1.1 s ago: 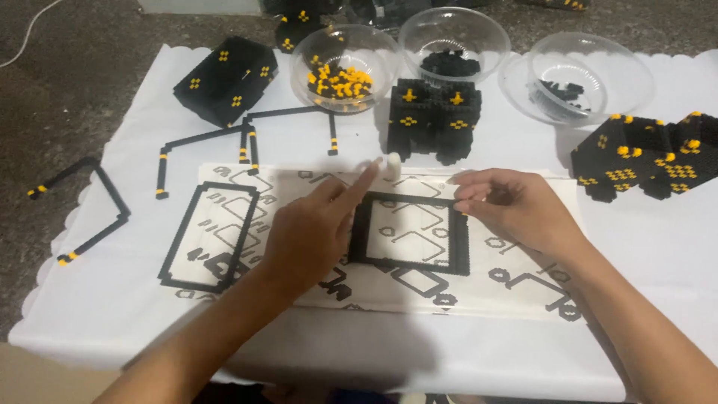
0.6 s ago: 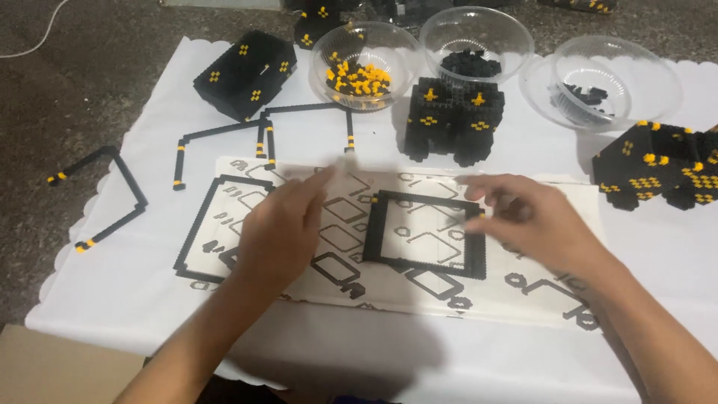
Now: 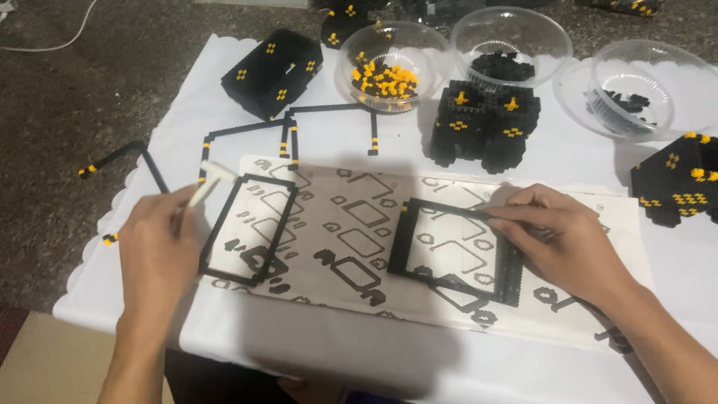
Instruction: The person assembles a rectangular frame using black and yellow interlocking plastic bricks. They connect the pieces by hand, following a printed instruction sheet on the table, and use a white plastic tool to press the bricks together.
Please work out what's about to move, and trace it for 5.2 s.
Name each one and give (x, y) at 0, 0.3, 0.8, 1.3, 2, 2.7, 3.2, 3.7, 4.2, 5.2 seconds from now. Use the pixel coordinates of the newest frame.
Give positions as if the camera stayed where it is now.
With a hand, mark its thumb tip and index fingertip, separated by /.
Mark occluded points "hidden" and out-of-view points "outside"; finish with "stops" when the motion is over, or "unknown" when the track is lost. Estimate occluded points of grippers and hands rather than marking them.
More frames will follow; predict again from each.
small white plastic hammer: (200, 193) (209, 194) (198, 216) stops
thick black brick frame with yellow accents: (457, 252) (459, 246) (472, 231) (471, 211) (465, 219) (468, 218) (466, 218) (464, 221) (481, 196) (507, 170)
thin black rectangular brick frame: (249, 230) (249, 230) (249, 230) (249, 230) (249, 230) (249, 230) (249, 230) (249, 230) (249, 230) (395, 227)
left hand: (189, 213)/(193, 188) (229, 208)/(224, 188) (433, 198)/(436, 174) (403, 166)/(408, 145) (326, 128)/(333, 133) (332, 142)/(336, 140) (330, 141)/(333, 139) (210, 78)/(219, 73) (225, 213)/(207, 193) (364, 190)/(415, 160)
right hand: (499, 227)/(484, 210) (499, 219)/(491, 210) (523, 200)/(519, 182) (522, 203)/(498, 207) (507, 211)/(491, 202) (525, 191)/(494, 194) (523, 192)/(494, 196) (518, 200)/(508, 211) (536, 186)/(528, 184) (568, 173)/(559, 182)

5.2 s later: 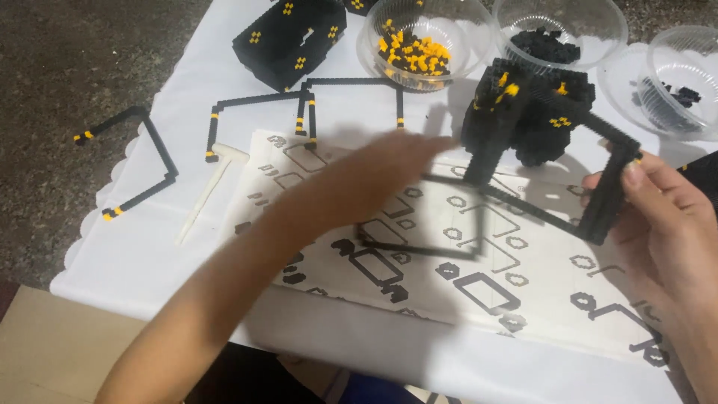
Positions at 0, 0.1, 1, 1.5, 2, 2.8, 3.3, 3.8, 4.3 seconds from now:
thick black brick frame with yellow accents: (552, 160) (557, 156) (518, 163) (510, 164) (506, 168) (500, 175) (500, 180) (505, 178) (506, 177)
thin black rectangular brick frame: (422, 215) (449, 222) (490, 239) stops
left hand: (392, 173)/(453, 144) (428, 182)/(471, 148) (420, 133)/(438, 131) (432, 145)/(443, 126) (435, 154)/(443, 136) (431, 164)/(442, 125) (435, 174)/(455, 109) (434, 169)/(459, 111) (433, 173)/(454, 115)
right hand: (625, 168)/(611, 177) (629, 167)/(614, 169) (579, 176)/(571, 172) (583, 183)/(583, 158) (581, 185)/(576, 161) (586, 181)/(564, 155) (575, 194)/(572, 164) (582, 195)/(580, 163) (584, 191)/(572, 164)

